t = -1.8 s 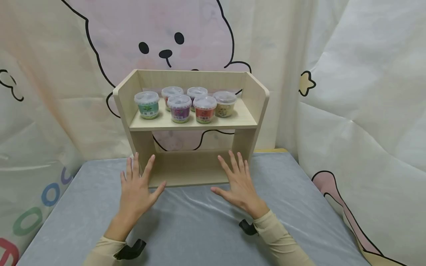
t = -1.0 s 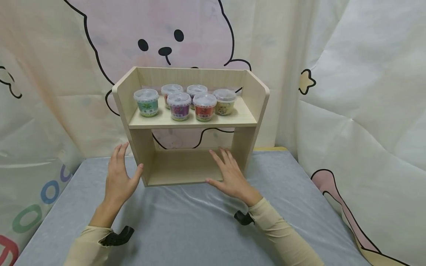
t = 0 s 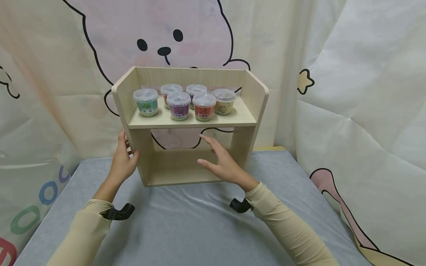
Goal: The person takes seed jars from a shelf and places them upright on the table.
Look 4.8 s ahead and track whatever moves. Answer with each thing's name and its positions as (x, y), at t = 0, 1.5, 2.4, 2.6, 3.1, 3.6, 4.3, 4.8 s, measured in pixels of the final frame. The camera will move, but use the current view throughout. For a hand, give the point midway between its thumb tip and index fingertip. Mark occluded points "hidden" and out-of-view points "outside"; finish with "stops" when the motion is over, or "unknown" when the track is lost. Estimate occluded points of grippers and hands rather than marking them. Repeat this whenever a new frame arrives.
seed jar with purple label: (179, 106) (178, 106) (172, 107) (171, 108) (168, 111) (166, 129) (167, 151) (166, 168)
right hand: (201, 147) (183, 103) (174, 96) (174, 97) (170, 103) (168, 121) (168, 147) (168, 165)

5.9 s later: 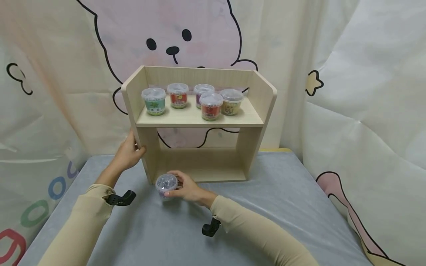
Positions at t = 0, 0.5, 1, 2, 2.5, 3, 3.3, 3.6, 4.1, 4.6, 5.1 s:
seed jar with purple label: (167, 185) (153, 195) (149, 193) stops
right hand: (168, 184) (154, 195) (149, 194) (167, 182) (172, 178) (186, 169) (196, 159) (204, 150) (221, 125) (225, 101) (216, 97)

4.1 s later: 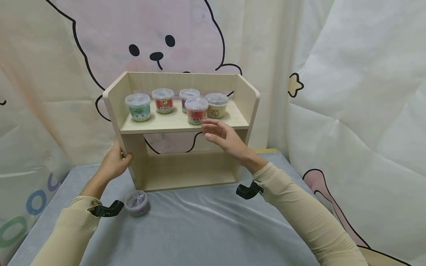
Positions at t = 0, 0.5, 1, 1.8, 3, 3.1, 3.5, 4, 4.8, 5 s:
seed jar with red label: (196, 111) (196, 111) (196, 111) (192, 113) (178, 139) (178, 143) (175, 154) (170, 167) (163, 186) (162, 190)
right hand: (208, 128) (210, 105) (201, 101) (195, 105) (183, 137) (182, 140) (179, 153) (173, 167) (165, 186) (164, 190)

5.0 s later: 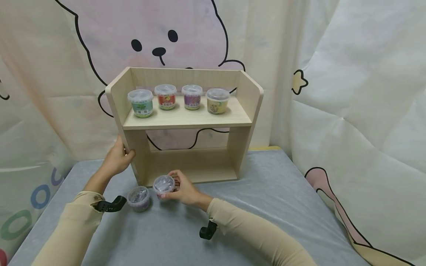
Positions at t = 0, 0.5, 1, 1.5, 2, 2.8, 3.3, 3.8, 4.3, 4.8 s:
seed jar with red label: (164, 187) (162, 196) stops
right hand: (167, 187) (164, 197) (165, 197) (169, 193) (182, 183) (206, 151) (221, 135) (230, 116) (233, 97) (228, 90)

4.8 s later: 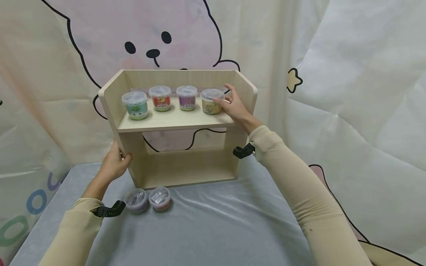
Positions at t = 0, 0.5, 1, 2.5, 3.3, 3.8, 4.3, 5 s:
seed jar with yellow label: (212, 102) (212, 102) (213, 102) (209, 119) (201, 135) (194, 155) (190, 166) (188, 182)
right hand: (222, 90) (218, 92) (217, 93) (213, 113) (206, 130) (198, 151) (193, 163) (192, 180)

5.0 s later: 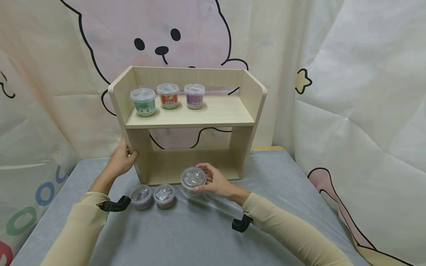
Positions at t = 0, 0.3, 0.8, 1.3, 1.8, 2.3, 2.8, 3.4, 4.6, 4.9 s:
seed jar with yellow label: (194, 180) (193, 188) (192, 194) (189, 195) stops
right hand: (197, 179) (196, 186) (195, 193) (192, 194) (192, 197) (195, 185) (199, 166) (210, 133) (205, 88) (204, 85)

